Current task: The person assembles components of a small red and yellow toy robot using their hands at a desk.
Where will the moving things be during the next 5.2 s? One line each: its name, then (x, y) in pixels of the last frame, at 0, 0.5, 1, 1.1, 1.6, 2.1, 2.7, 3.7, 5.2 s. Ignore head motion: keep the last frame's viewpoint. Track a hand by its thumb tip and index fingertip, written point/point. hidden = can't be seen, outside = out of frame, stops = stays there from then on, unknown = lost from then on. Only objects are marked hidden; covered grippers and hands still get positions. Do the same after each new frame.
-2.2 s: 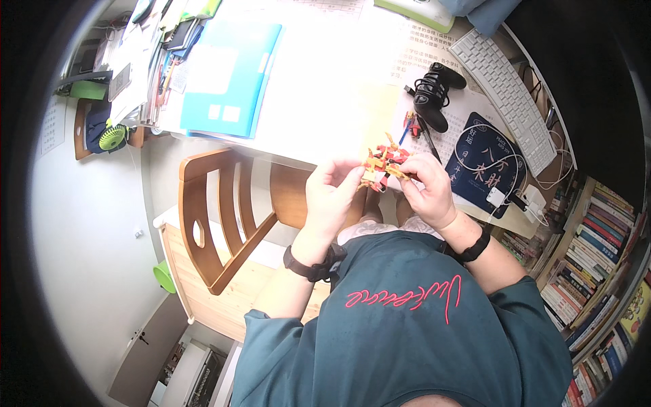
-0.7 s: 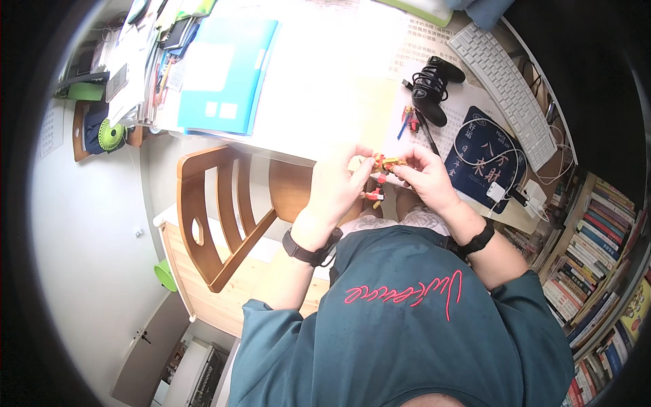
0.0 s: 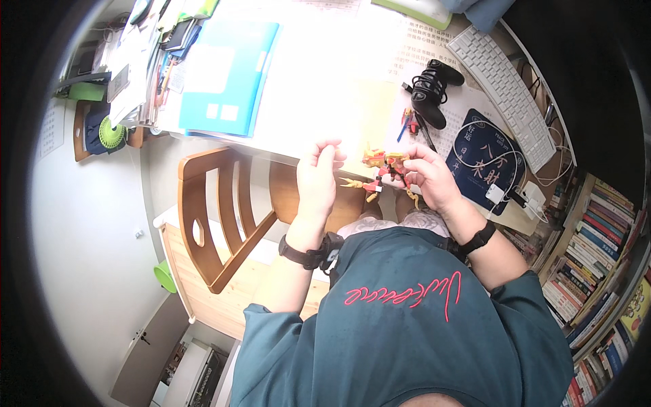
red and yellow toy robot: (384, 169) (384, 166) (377, 162) (378, 160) (385, 167) (408, 163) (388, 171) (365, 158) (356, 146)
left hand: (330, 143)/(338, 138) (341, 146)/(343, 139) (355, 154)/(350, 145) (354, 154)/(349, 147) (337, 153)/(343, 148) (381, 172)/(380, 164) (373, 174)/(367, 162) (356, 167)/(349, 154) (346, 156)/(338, 148)
right hand: (405, 159)/(399, 155) (403, 156)/(400, 153) (398, 166)/(399, 160) (399, 165)/(400, 161) (409, 156)/(405, 157) (426, 142)/(414, 141) (412, 151)/(402, 152) (391, 176)/(401, 164) (401, 149)/(405, 143)

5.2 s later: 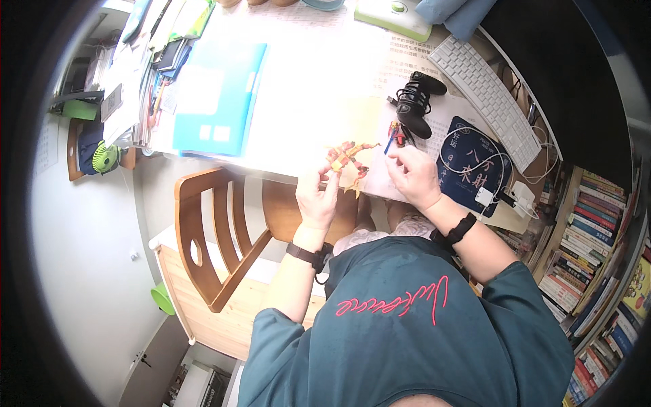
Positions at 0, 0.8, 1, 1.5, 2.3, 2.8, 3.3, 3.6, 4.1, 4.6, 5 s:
red and yellow toy robot: (346, 161) (338, 144) (338, 143) (342, 139) (338, 147) (340, 148) (344, 147) (346, 148) (347, 149) (342, 150) (341, 150)
small red and black robot part: (401, 137) (394, 149) (389, 151) (386, 154) (366, 167) (369, 169) (368, 161) stops
left hand: (337, 170)/(329, 164) (330, 154)/(322, 146) (328, 154)/(321, 147) (328, 152)/(326, 151) (326, 161)/(339, 163) (328, 161)/(341, 164) stops
right hand: (389, 161)/(393, 155) (401, 149)/(400, 144) (395, 149)/(392, 145) (392, 149)/(389, 147) (372, 163)/(367, 158) (370, 172)/(364, 159) (373, 166)/(368, 152) (376, 163)/(368, 149) (378, 165)/(373, 145) (375, 168)/(375, 150) (376, 171)/(372, 152)

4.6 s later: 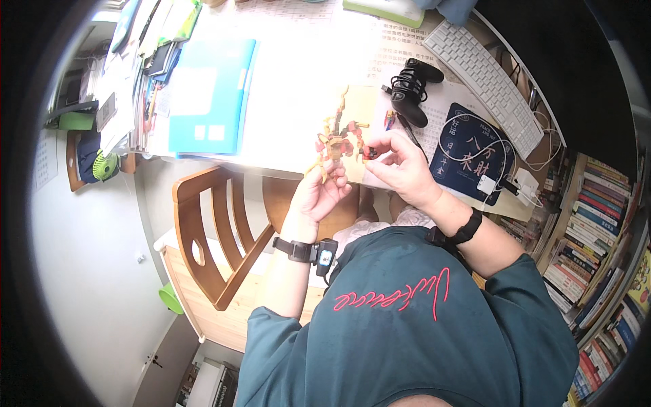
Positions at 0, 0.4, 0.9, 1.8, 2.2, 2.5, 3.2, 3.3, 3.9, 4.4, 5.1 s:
small red and black robot part: (367, 152) (365, 153) (367, 157) (361, 168) (360, 156) (361, 151) (361, 153) (361, 154) (362, 154) (371, 157) (377, 154)
left hand: (324, 157)/(338, 159) (324, 159)/(339, 160) (325, 158)/(339, 160) (328, 158)/(342, 154) (336, 152)/(348, 153) (340, 149)/(351, 154) (325, 152)/(333, 152) (326, 151)/(335, 150) (328, 151)/(337, 146) (328, 156)/(330, 146) (314, 148)/(314, 137)
right hand: (371, 160)/(370, 142) (371, 163)/(367, 143) (373, 165)/(367, 145) (367, 166)/(364, 154) (369, 152)/(363, 149) (367, 148)/(363, 147) (366, 149)/(365, 147) (366, 149)/(364, 148) (369, 149)/(366, 148) (377, 146)/(368, 153) (382, 142)/(375, 152)

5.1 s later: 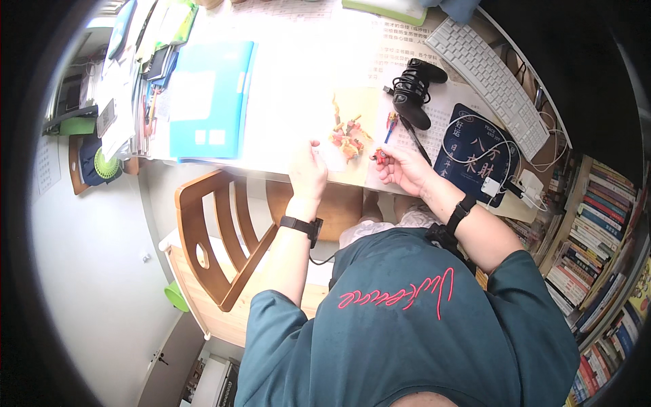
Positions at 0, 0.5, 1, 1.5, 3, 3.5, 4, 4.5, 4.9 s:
red and yellow toy robot: (348, 137) (348, 137) (343, 127) (357, 165) (375, 194) stops
small red and black robot part: (379, 157) (382, 159) (381, 163) (399, 166) (373, 179) (373, 177) (370, 173) stops
left hand: (315, 151)/(315, 140) (324, 158)/(324, 141) (345, 146)/(353, 133) (362, 177)/(358, 158) (366, 192)/(372, 172) stops
right hand: (384, 144)/(377, 155) (387, 145)/(381, 156) (384, 150)/(378, 160) (402, 173)/(397, 153) (388, 178)/(366, 168) (387, 176)/(366, 166) (383, 174)/(365, 163) (375, 171)/(365, 161) (375, 173)/(364, 164)

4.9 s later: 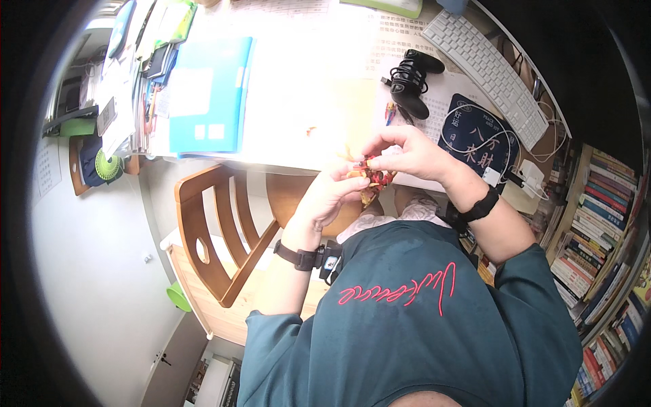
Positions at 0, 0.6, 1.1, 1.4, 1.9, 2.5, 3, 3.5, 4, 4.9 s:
red and yellow toy robot: (374, 179) (371, 191) (370, 197) (374, 194) (379, 190) (378, 190) (378, 193) (380, 192) (382, 189) (385, 188)
small red and black robot part: (367, 162) (365, 175) (364, 175) (369, 174) (371, 168) (369, 168) (369, 172) (370, 168) (375, 167) (383, 169)
left hand: (366, 177)/(371, 160) (358, 183)/(372, 165) (353, 183)/(372, 168) (358, 180)/(377, 170) (364, 181)/(378, 167) (364, 180)/(378, 167) (367, 183)/(381, 172) (367, 181)/(381, 168) (369, 181)/(383, 169) (374, 177)/(386, 169)
right hand: (374, 161)/(364, 152) (376, 168)/(363, 163) (372, 172)/(364, 165) (377, 169)/(370, 163) (380, 165)/(369, 156) (381, 166)/(370, 157) (380, 172)/(370, 162) (382, 166)/(372, 156) (385, 166)/(376, 156) (392, 166)/(381, 161)

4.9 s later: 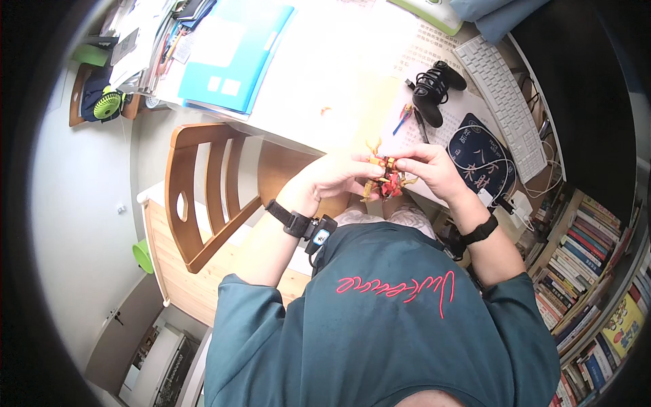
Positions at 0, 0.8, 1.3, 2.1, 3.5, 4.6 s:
red and yellow toy robot: (388, 181) (381, 172) (381, 166) (383, 158) (371, 176) (373, 177)
small red and black robot part: (390, 163) (385, 149) (382, 137) (385, 132) (371, 134) (371, 134)
left hand: (381, 168)/(392, 164) (373, 156)/(385, 151) (369, 155)/(382, 148) (373, 147)/(384, 143) (363, 163)/(374, 157) (364, 167)/(377, 159)
right hand: (399, 162)/(389, 154) (393, 157)/(383, 139) (390, 150)/(384, 129) (397, 137)/(392, 127) (380, 162)/(378, 153) (387, 178)/(382, 162)

